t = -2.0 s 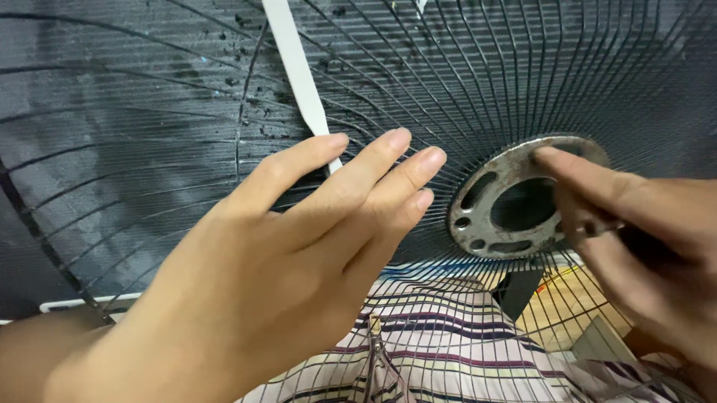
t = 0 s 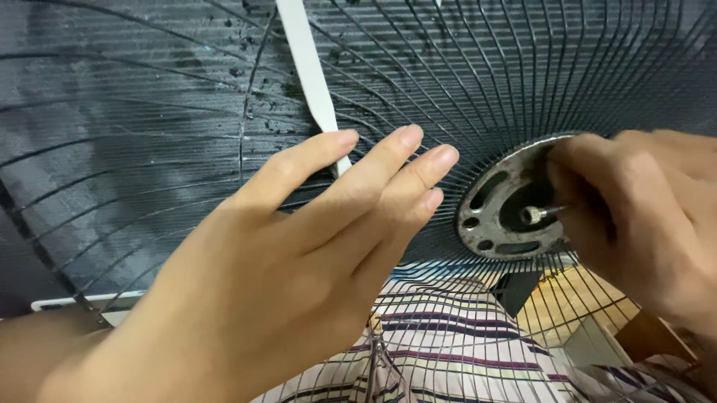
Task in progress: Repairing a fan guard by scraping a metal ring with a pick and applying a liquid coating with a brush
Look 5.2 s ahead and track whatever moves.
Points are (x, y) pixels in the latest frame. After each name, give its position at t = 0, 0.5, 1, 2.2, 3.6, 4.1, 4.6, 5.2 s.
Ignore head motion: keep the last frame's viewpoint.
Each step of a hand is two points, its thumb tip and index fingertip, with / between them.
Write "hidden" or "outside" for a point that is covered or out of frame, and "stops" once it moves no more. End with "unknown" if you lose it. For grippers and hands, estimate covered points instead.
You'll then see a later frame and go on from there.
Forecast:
metal pick: (555, 210) (574, 189) (597, 165) (588, 155) (584, 158) (587, 155) (633, 109) (698, 44)
left hand: (361, 235)/(420, 181) (364, 237)/(424, 179) (372, 240)/(435, 182) (368, 237)/(430, 181) (359, 239)/(432, 183) (362, 238)/(432, 183) (372, 238)/(434, 178) (372, 233)/(436, 176)
right hand: (577, 205)/(567, 201) (675, 181)/(669, 173) (674, 160)/(636, 142) (646, 153)/(620, 138) (624, 159)/(624, 136) (670, 151)/(626, 137) (651, 158)/(627, 129) (552, 150)/(585, 123)

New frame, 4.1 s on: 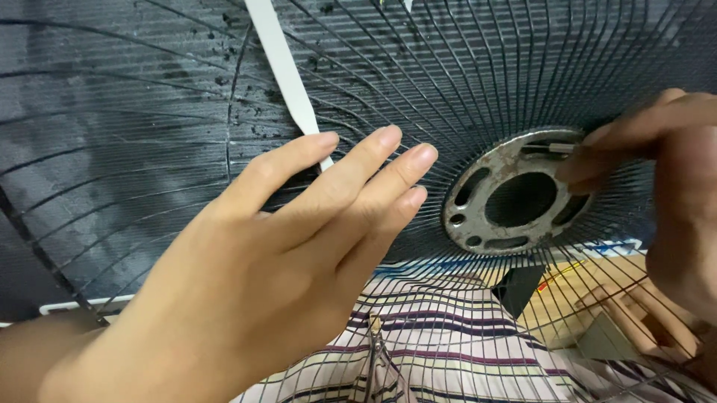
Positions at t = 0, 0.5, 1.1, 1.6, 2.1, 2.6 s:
metal pick: (571, 149) (614, 102) (674, 36) (649, 37) hidden hidden
right hand: (650, 143)/(608, 131) (632, 150)/(610, 122) (538, 145)/(569, 118) (511, 125)/(602, 79) (621, 65)/(615, 47) (693, 137)/(686, 131)

